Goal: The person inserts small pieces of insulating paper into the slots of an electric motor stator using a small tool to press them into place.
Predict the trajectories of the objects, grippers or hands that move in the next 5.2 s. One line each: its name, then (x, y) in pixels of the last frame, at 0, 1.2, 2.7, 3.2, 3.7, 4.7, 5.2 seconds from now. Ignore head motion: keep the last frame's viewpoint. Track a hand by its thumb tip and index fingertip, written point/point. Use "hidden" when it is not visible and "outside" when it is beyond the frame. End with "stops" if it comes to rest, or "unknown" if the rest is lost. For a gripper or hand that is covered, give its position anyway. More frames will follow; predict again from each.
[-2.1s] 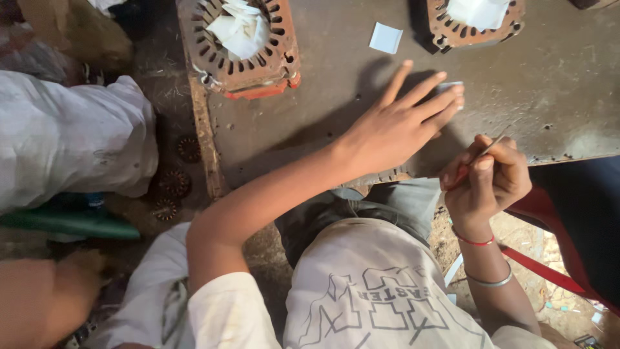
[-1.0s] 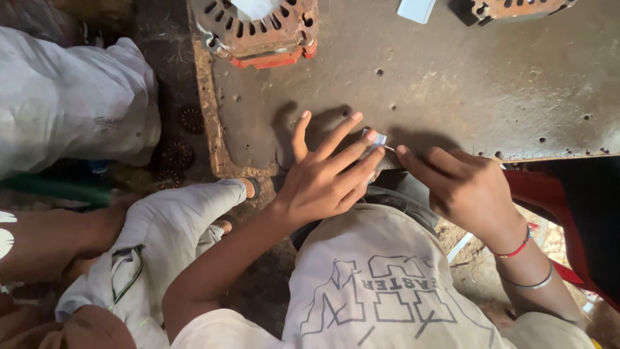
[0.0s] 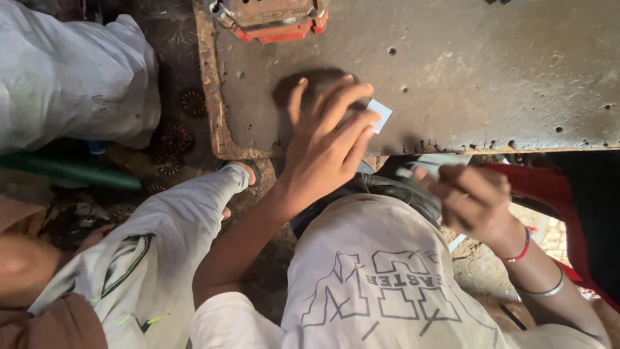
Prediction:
small red-handled screwdriver: (424, 178) (419, 140) (480, 129) (483, 128) (478, 134) (413, 152) (431, 162)
insulating paper piece: (378, 115) (384, 129) hidden hidden hidden hidden hidden
insulating paper piece: outside outside outside outside (402, 69) (376, 121) (374, 124)
left hand: (371, 131)/(374, 121) (376, 159)/(395, 142) outside outside (389, 112)/(400, 78) (378, 143)/(385, 125) (367, 143)/(378, 129)
right hand: (446, 182)/(416, 169) (448, 165)/(412, 127) (485, 129)/(479, 115) (484, 129)/(482, 114) (479, 135)/(479, 120) (444, 172)/(407, 145) (458, 170)/(432, 151)

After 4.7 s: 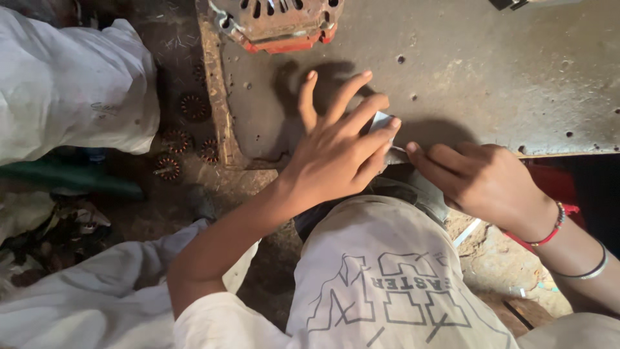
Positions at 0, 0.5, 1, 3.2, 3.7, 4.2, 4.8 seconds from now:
small red-handled screwdriver: (418, 155) (437, 165) (423, 148) (481, 139) (504, 143) (499, 145) (494, 148)
left hand: (384, 147)/(391, 128) (372, 146)/(383, 133) (381, 164)/(387, 143) unknown
right hand: (450, 175)/(412, 148) (464, 173)/(439, 155) (452, 173)/(416, 138) (485, 141)/(479, 125) (508, 150)/(502, 126) (505, 150)/(497, 127) (499, 152)/(491, 131)

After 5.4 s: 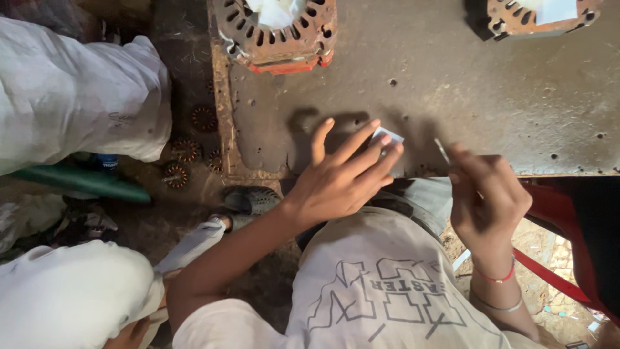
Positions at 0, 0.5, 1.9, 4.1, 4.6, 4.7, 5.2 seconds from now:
small red-handled screwdriver: (450, 165) (426, 154) (429, 156) (488, 154) (487, 157) stops
left hand: (387, 174)/(396, 147) (382, 171)/(397, 148) (388, 171)/(398, 156) (519, 11)/outside unknown
right hand: (455, 168)/(454, 150) (448, 187)/(423, 145) (455, 171)/(430, 148) (491, 155)/(487, 145) (490, 159)/(485, 149) (492, 159)/(485, 149) (489, 163)/(484, 153)

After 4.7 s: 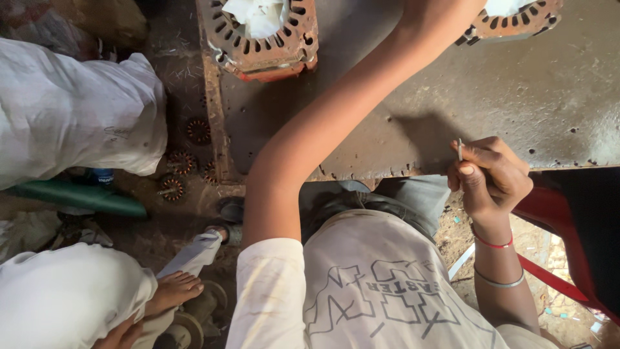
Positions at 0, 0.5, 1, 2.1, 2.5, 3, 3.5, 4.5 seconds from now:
small red-handled screwdriver: (460, 159) (459, 162) (405, 162) (389, 172) (402, 193) (397, 159) (396, 165) (443, 152)
insulating paper piece: hidden (387, 101) (362, 146) (360, 146) (356, 141) (363, 152) (365, 148) hidden
right hand: (464, 160)/(458, 151) (461, 164)/(457, 154) (426, 180)/(402, 155) (420, 190)/(386, 167) (428, 206)/(399, 187) (423, 177)/(395, 151) (418, 185)/(390, 160) (445, 157)/(441, 142)

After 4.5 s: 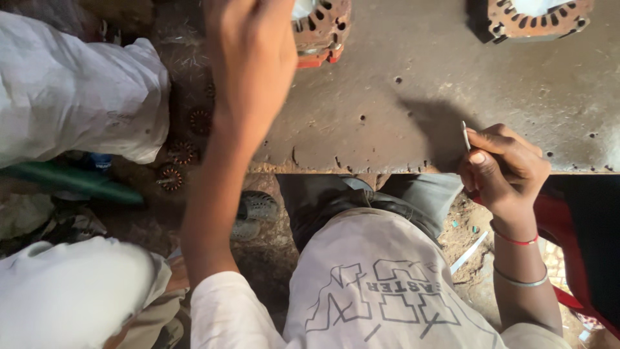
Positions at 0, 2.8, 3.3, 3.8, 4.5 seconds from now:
small red-handled screwdriver: (469, 145) (397, 140) (399, 140) stops
insulating paper piece: hidden (589, 33) (589, 33) (589, 33) (546, 67)
small bunch of paper pieces: hidden hidden (450, 35) (456, 47) (456, 47)
left hand: (277, 9)/outside (383, 117)/(403, 119) (385, 118)/(405, 122) (386, 118)/(406, 120) (393, 118)/(410, 121)
right hand: (471, 151)/(468, 135) outside (446, 1)/(458, 5) (601, 48)/(602, 37) (516, 129)/(541, 88)

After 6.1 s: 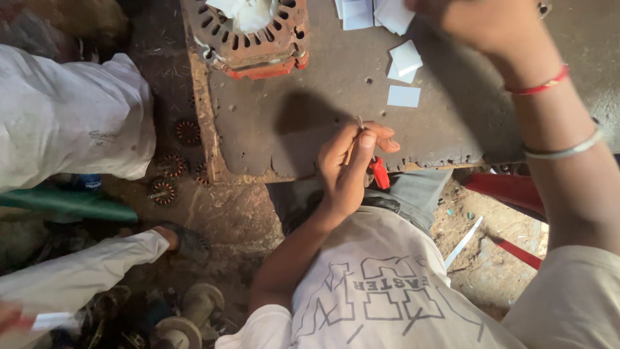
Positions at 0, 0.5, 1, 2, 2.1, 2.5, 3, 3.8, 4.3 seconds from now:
small red-handled screwdriver: (373, 157) (408, 141) (445, 124) (427, 134) (428, 141) (398, 150) (386, 146) (407, 163) (389, 150)
insulating paper piece: (404, 96) (404, 96) (401, 93) (375, 88) stops
insulating paper piece: hidden (360, 44) (360, 44) (343, 84) (344, 104) (359, 138) (354, 139) (352, 138) (360, 145)
left hand: (367, 135)/(385, 135) (398, 150)/(412, 144) (405, 143)/(407, 99) (355, 109)/(344, 96) (345, 124)/(345, 117) (352, 166)/(370, 147) (351, 159)/(359, 142) (348, 149)/(358, 135) (358, 168)/(371, 150)

